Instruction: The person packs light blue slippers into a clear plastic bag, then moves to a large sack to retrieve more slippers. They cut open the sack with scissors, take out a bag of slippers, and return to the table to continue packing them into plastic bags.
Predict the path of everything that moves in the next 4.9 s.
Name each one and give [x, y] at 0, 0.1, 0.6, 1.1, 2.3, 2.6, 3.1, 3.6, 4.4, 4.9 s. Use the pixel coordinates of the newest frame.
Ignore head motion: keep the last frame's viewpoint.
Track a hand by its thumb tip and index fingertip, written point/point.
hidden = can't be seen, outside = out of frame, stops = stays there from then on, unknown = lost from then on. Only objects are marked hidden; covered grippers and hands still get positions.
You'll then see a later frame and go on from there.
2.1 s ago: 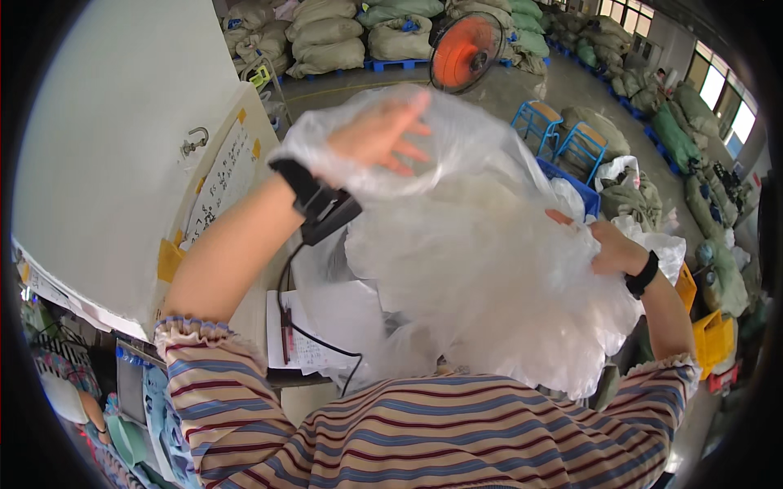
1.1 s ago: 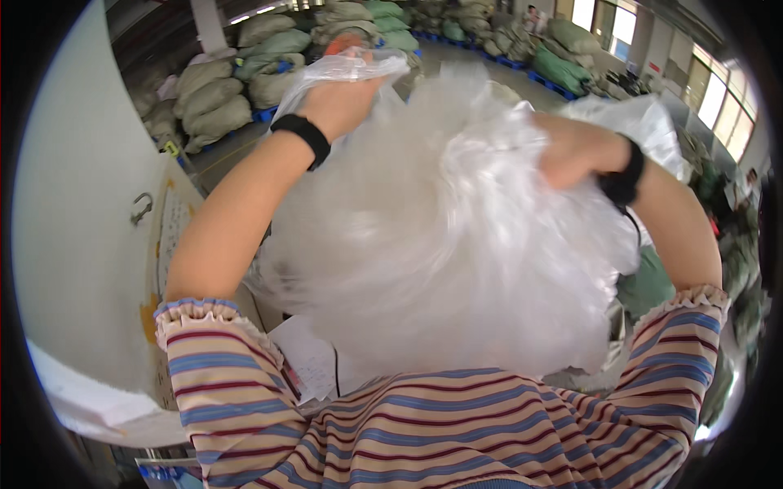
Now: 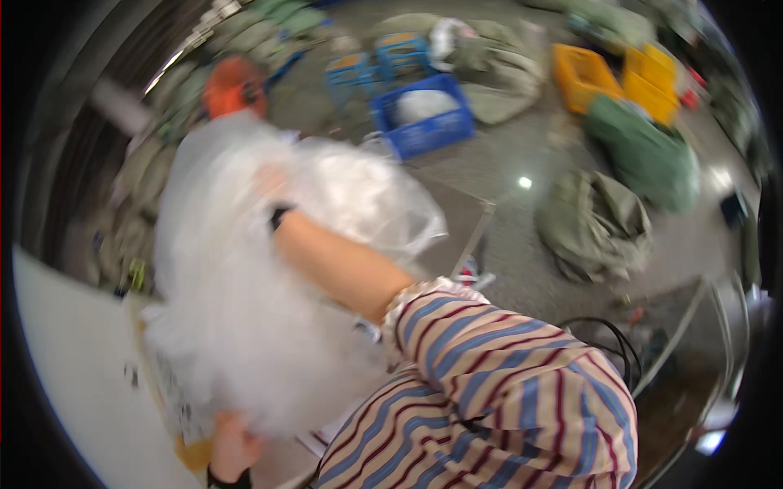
large clear plastic bag: [232, 232] [252, 236] [184, 324] [215, 310] [240, 312] [251, 261] hidden hidden hidden hidden
bundle of thin translucent plastic bags: [263, 287] [264, 240] [183, 330] [216, 323] [240, 312] [251, 261] hidden hidden hidden hidden
empty grey-green woven sack: [593, 226] [593, 226] [593, 226] [593, 226] [593, 226] [593, 226] [593, 226] [593, 226] [608, 175] [609, 174]
left hand: [269, 430]/[258, 430] [332, 473]/[320, 471] [237, 339]/[202, 331] [197, 332]/[175, 333] [202, 339]/[205, 332] [235, 349]/[231, 349] [524, 143]/[527, 142] [579, 219]/[596, 217] [563, 128]/[567, 132] [553, 111]/[551, 113]
right hand: [181, 271]/[188, 265] [192, 237]/[200, 231] [133, 304]/[141, 306] [300, 284]/[281, 286] [336, 250]/[317, 218] [425, 241]/[405, 225] [570, 269]/[566, 263] [590, 288]/[600, 286] [663, 159]/[660, 155] [686, 189]/[688, 193]

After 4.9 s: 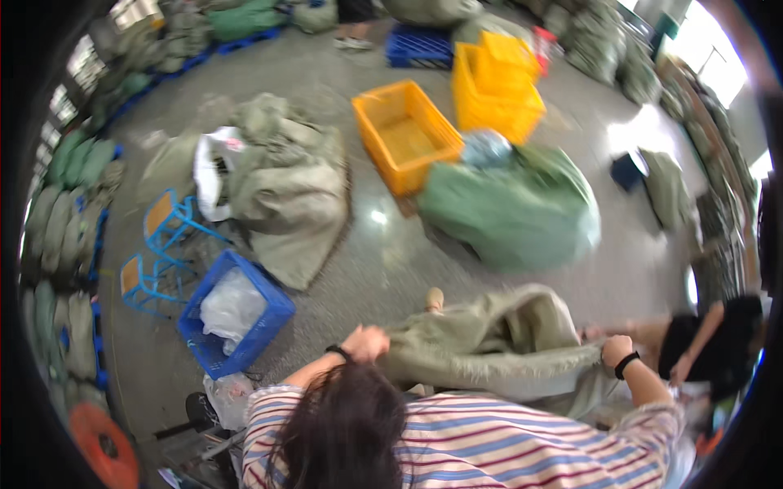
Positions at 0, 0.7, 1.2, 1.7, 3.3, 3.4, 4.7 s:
empty grey-green woven sack: [489, 348] [303, 137] [220, 152] hidden hidden hidden hidden
left hand: [383, 349]/[381, 349] [260, 118]/[257, 121] [211, 133]/[202, 132] [448, 210]/[451, 210] [739, 156]/[743, 173] [740, 158]/[744, 175] [690, 160]/[689, 161]
right hand: [605, 346]/[607, 340] [352, 126]/[344, 112] [406, 231]/[410, 231] [455, 284]/[456, 280] [699, 249]/[697, 250] [701, 253]/[699, 254] [717, 176]/[717, 175]

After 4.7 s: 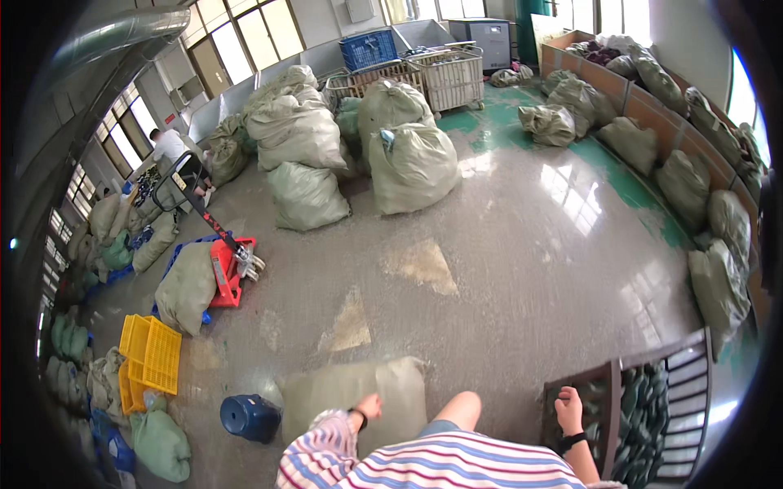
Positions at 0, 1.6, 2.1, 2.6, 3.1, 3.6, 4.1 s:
full beige woven sack: [714, 292] [714, 292] [714, 292] [714, 292] [718, 284] [724, 262] [728, 261]
left hand: [379, 404]/[381, 404] [649, 183]/[648, 184] [692, 215]/[690, 218] [717, 220]/[716, 222] [701, 229]/[698, 230] [694, 208]/[693, 210] [725, 241]/[727, 245]
right hand: [558, 402]/[564, 391] [667, 274]/[666, 277] [716, 255]/[715, 257] [725, 276]/[729, 278] [726, 264]/[726, 264] [725, 238]/[725, 239] [727, 234]/[726, 234]

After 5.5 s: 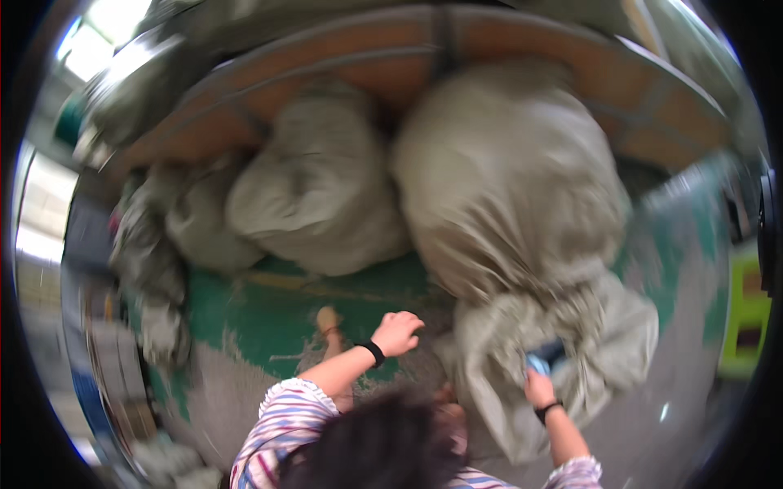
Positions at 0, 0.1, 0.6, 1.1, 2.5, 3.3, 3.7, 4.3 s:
full beige woven sack: [551, 361] [551, 348] [450, 332] [311, 294] [563, 360] [587, 350] [573, 357] [570, 358]
red and yellow scissors: hidden hidden [183, 206] [195, 220] [521, 421] [606, 365] [589, 349] [581, 346]
left hand: [410, 340]/[416, 326] [329, 309]/[330, 298] [186, 222]/[183, 219] [199, 223]/[198, 226] [582, 339]/[583, 328] [583, 329]/[586, 324] [583, 340]/[584, 330] [578, 349]/[578, 341]
right hand: [527, 380]/[526, 376] [525, 382]/[525, 377] [367, 297]/[374, 293] [306, 303]/[312, 306] [513, 414]/[522, 414] [602, 359]/[614, 361] [588, 344]/[597, 347] [588, 343]/[596, 340]

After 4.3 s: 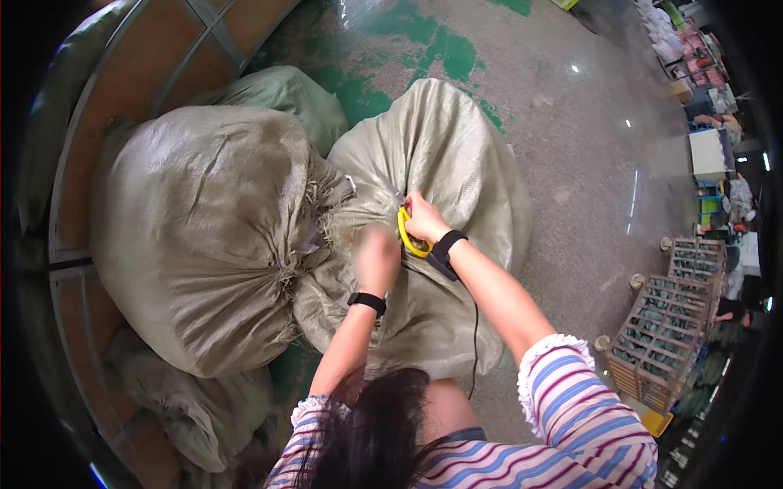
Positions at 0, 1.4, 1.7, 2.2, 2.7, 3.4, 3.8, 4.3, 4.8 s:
full beige woven sack: [422, 232] [424, 233] [439, 238] [428, 229] [420, 229] [433, 247] [427, 251] [430, 268] [465, 296]
red and yellow scissors: [407, 222] [448, 293] [592, 332] [436, 252] [150, 274] [225, 286] stops
clear bag of blue and purple slippers: [391, 282] [391, 282] [391, 282] [391, 282] [391, 282] [391, 282] [409, 299] [399, 301] [506, 411]
left hand: [398, 245]/[386, 242] [273, 158]/[271, 165] [274, 182]/[258, 179] [408, 315]/[400, 303] [391, 364]/[389, 345] [425, 288]/[419, 272] [397, 313]/[379, 288] [373, 333]/[356, 328] [509, 433]/[470, 444]
right hand: [406, 217]/[410, 201] [458, 284]/[466, 282] [592, 325]/[597, 322] [421, 262]/[432, 236] [177, 285]/[164, 281] [516, 369]/[517, 360] [475, 371]/[490, 345] [460, 393]/[465, 382] [423, 431]/[424, 420]

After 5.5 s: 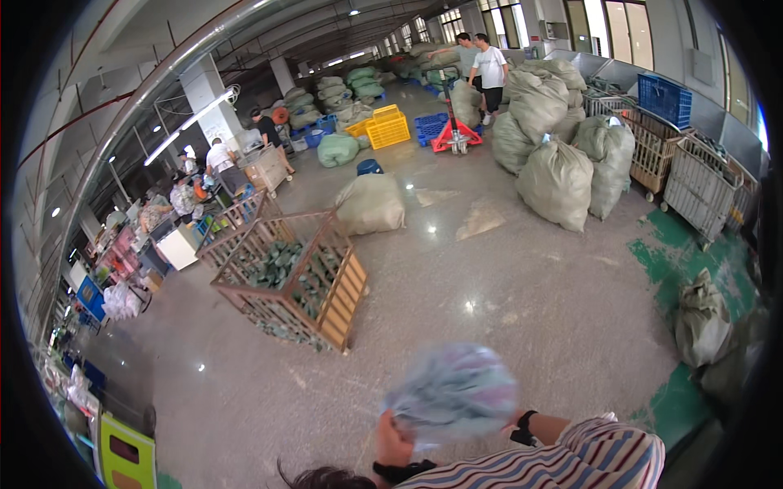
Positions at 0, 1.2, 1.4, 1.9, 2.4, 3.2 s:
clear bag of blue and purple slippers: [450, 394] [408, 143] [408, 129] [382, 120] [367, 113] [318, 114]
left hand: [400, 418]/[401, 412] [396, 151]/[397, 152] [398, 139]/[398, 140] [375, 134]/[377, 135] [365, 122]/[367, 123] [316, 110]/[314, 109]
right hand: [484, 414]/[481, 410] [423, 127]/[424, 129] [416, 111]/[417, 112] [388, 100]/[389, 101] [365, 99]/[367, 100] [320, 115]/[319, 116]

